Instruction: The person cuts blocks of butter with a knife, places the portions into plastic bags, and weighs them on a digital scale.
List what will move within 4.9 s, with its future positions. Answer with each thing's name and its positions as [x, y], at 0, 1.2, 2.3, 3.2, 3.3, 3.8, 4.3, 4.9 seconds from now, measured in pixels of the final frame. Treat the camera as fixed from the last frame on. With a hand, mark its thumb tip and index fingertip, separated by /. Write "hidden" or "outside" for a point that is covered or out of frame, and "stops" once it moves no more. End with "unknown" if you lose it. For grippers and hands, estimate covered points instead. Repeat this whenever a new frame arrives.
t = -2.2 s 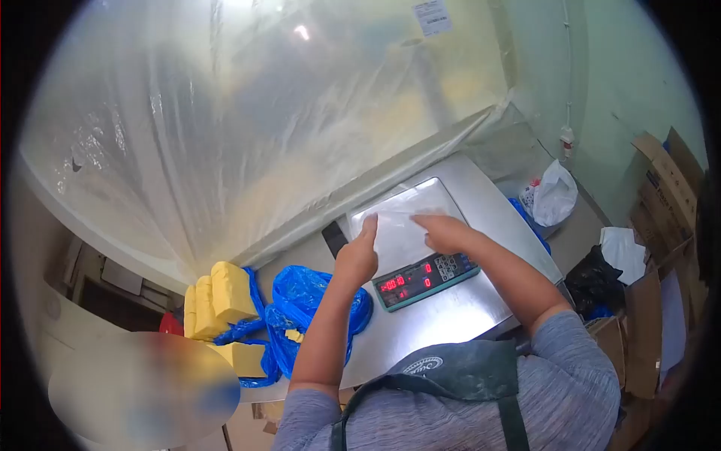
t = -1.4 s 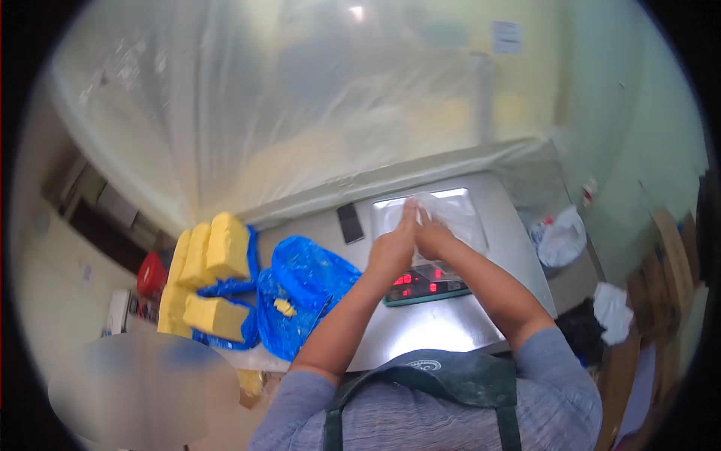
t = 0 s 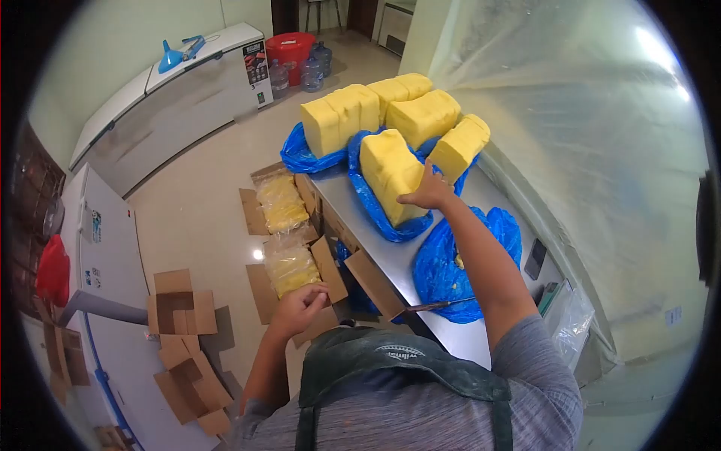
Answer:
clear plastic bag: [569, 319] [569, 319] [569, 319] [579, 340] [576, 335] [579, 345] [591, 347] [575, 351]
butter slab: [408, 197] [413, 216] [587, 372] [566, 377] [572, 371] [582, 361] [596, 357] [598, 361]
left hand: [324, 298]/[326, 293] [297, 282]/[300, 278] [518, 338]/[526, 332] [567, 353]/[589, 347] [559, 361]/[581, 355] [566, 376]/[578, 357] [581, 385]/[596, 379] [547, 366]/[565, 354]
right hand: [399, 203]/[432, 159] [419, 243]/[434, 193] [582, 398]/[587, 376] [567, 390]/[568, 376] [573, 381]/[572, 371] [576, 366]/[578, 362] [574, 367]/[585, 366] [590, 373]/[596, 368]

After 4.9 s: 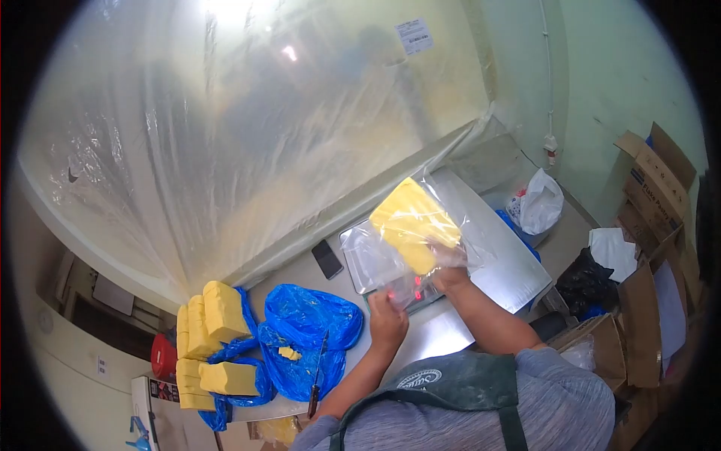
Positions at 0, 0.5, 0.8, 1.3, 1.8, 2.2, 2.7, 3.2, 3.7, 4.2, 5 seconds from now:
clear plastic bag: [411, 242] [404, 292] [400, 302] [407, 318] [406, 300] [411, 295] [401, 301] [413, 296] [416, 290] [409, 257] [376, 239]
butter slab: [415, 223] [384, 288] [377, 306] [397, 311] [403, 285] [404, 281] [401, 286] [392, 284] hidden hidden [408, 234]
left hand: [402, 304]/[386, 284] [346, 283]/[337, 271] [358, 294]/[354, 288] [386, 313]/[378, 294] [343, 301]/[348, 303] [340, 291]/[350, 295] [325, 276]/[335, 280] [340, 288]/[356, 284] [342, 300]/[356, 299] [351, 297]/[363, 297] [393, 265]/[350, 242]
right hand: [426, 240]/[430, 220] [408, 290]/[395, 266] [423, 288]/[391, 291] [401, 295]/[371, 306] [413, 274]/[384, 279] [411, 277]/[384, 279] [408, 283]/[382, 284] [400, 303]/[376, 305] unknown

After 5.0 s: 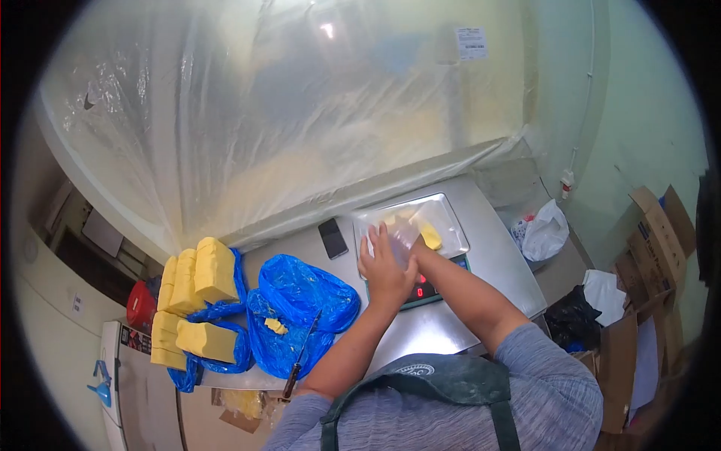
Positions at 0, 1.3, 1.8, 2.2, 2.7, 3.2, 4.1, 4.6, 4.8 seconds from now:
clear plastic bag: [394, 229] [383, 246] [383, 246] [383, 246] [383, 246] [383, 246] [383, 246] [387, 238] [394, 241]
butter slab: [424, 231] [410, 226] stops
butter slab: hidden [199, 355] [207, 350] [210, 346] [221, 338] [234, 338] [474, 315] [430, 279] [401, 258]
left hand: [411, 258]/[375, 225] [226, 424]/[226, 421] [220, 441]/[221, 439] [219, 443]/[219, 442] [220, 446]/[221, 445] [215, 415]/[215, 412] [386, 314]/[385, 293] [375, 285]/[384, 251] [389, 291]/[399, 255]
right hand: [386, 240]/[385, 227] [201, 363]/[183, 323] [206, 358]/[192, 320] [209, 351]/[194, 316] [220, 338]/[204, 304] [226, 337]/[234, 333] [500, 298]/[492, 288] [458, 266]/[449, 263] [433, 250]/[426, 246]

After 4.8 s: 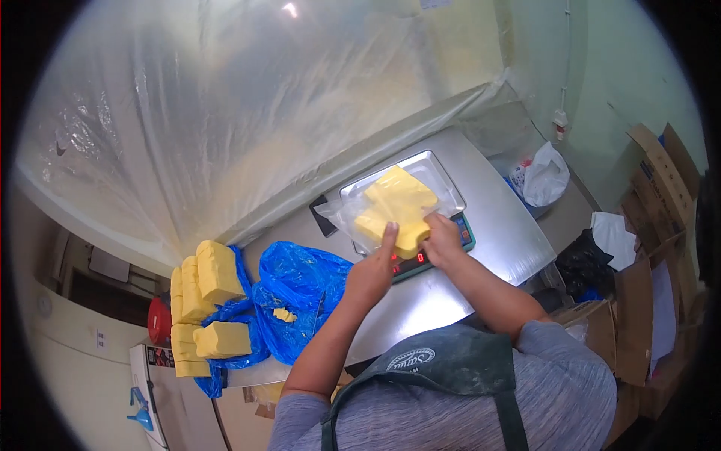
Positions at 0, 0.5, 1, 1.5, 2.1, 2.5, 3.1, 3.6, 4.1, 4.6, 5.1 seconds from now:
clear plastic bag: [383, 209] [376, 210] [367, 218] [407, 216] [408, 214] [411, 208] [403, 210] [404, 213] [403, 210] [403, 210] [396, 212]
butter slab: [406, 189] [406, 189] [386, 184] [423, 186] [417, 184] [410, 181] stops
butter slab: [392, 225] [357, 216] [358, 218] [380, 206] [370, 213] [377, 215] [366, 215] stops
left hand: [383, 263]/[387, 224] [402, 241]/[378, 210] [420, 194]/[419, 199] [392, 165]/[383, 177] [402, 173]/[392, 177] [387, 163]/[384, 164] [376, 246]/[388, 258] [397, 259]/[365, 258] [390, 258]/[365, 237] [377, 258]/[363, 253] [383, 263]/[380, 268]
right hand: [425, 212]/[417, 209] [384, 209]/[383, 203] [384, 223]/[383, 210] [398, 207]/[404, 189] [375, 208]/[394, 182] [378, 206]/[389, 181] [374, 235]/[375, 200] [378, 244]/[380, 205] [383, 246]/[375, 208] [380, 244]/[375, 209] [379, 242]/[366, 213]

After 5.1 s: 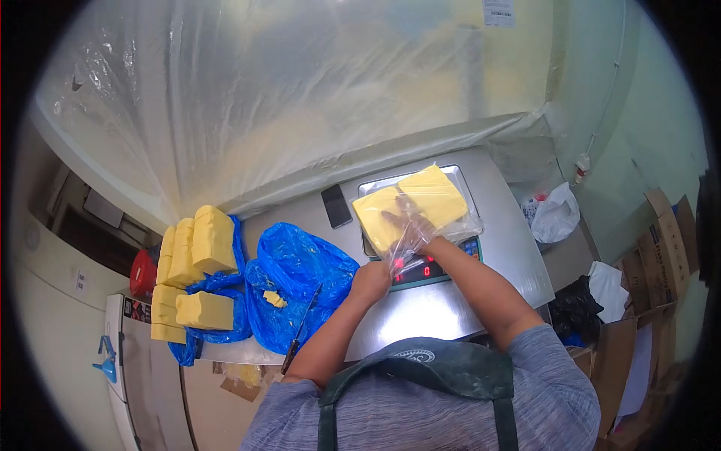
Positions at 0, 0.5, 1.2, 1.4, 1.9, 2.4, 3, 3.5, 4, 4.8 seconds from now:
clear plastic bag: [411, 220] [412, 216] [410, 209] [411, 209] [413, 209] [412, 208] [414, 210] [420, 211] [412, 220] [348, 224]
butter slab: [381, 218] [379, 218] [376, 209] [376, 208] [381, 203] [379, 205] [379, 208] stops
left hand: [390, 270]/[386, 274] [392, 269]/[381, 273] [390, 258]/[400, 235] [390, 258]/[400, 237] [384, 245]/[381, 247] [392, 260]/[395, 257] [397, 259]/[402, 240] [422, 198]/[412, 196] [417, 201]/[409, 194] [248, 396]/[251, 395]
right hand: [390, 248]/[383, 215] [390, 252]/[379, 221] [380, 236]/[376, 211] [383, 233]/[377, 209] [382, 233]/[378, 208] [384, 234]/[379, 209] [387, 235]/[381, 206] [392, 251]/[394, 218] [445, 269]/[435, 261] [228, 322]/[221, 304]

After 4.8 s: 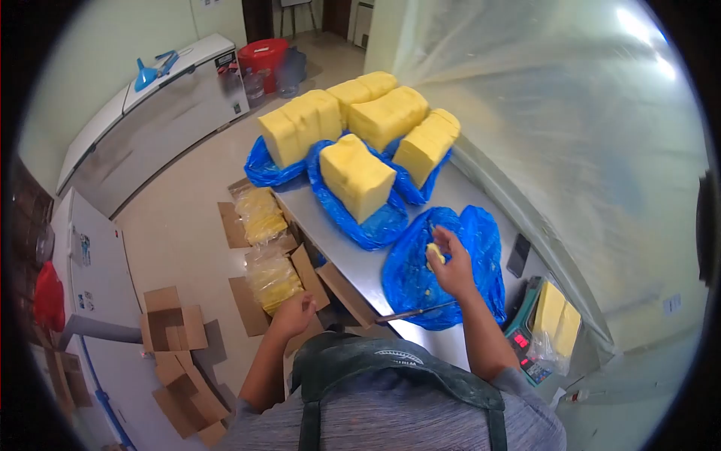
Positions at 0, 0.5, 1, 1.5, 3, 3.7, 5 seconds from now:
butter slab: hidden hidden hidden [435, 116] [481, 155] [481, 159] [512, 185]
large sliced butter block: [427, 145] [427, 145] [427, 145] [426, 146] [435, 164] stops
knife with dark handle: [419, 310] [419, 310] [419, 310] [419, 310] [419, 310] [419, 310] [434, 308]
left hand: [314, 302]/[310, 298] [267, 300]/[263, 299] [249, 320]/[242, 317] [262, 297]/[256, 293] [284, 294]/[275, 289] [325, 338]/[309, 335] [409, 320]/[398, 316]
right hand: [429, 252]/[438, 229] [324, 155]/[352, 126] [306, 107]/[322, 93] [411, 133]/[453, 136] [466, 169]/[468, 139] [471, 179]/[472, 136] [527, 190]/[525, 188]

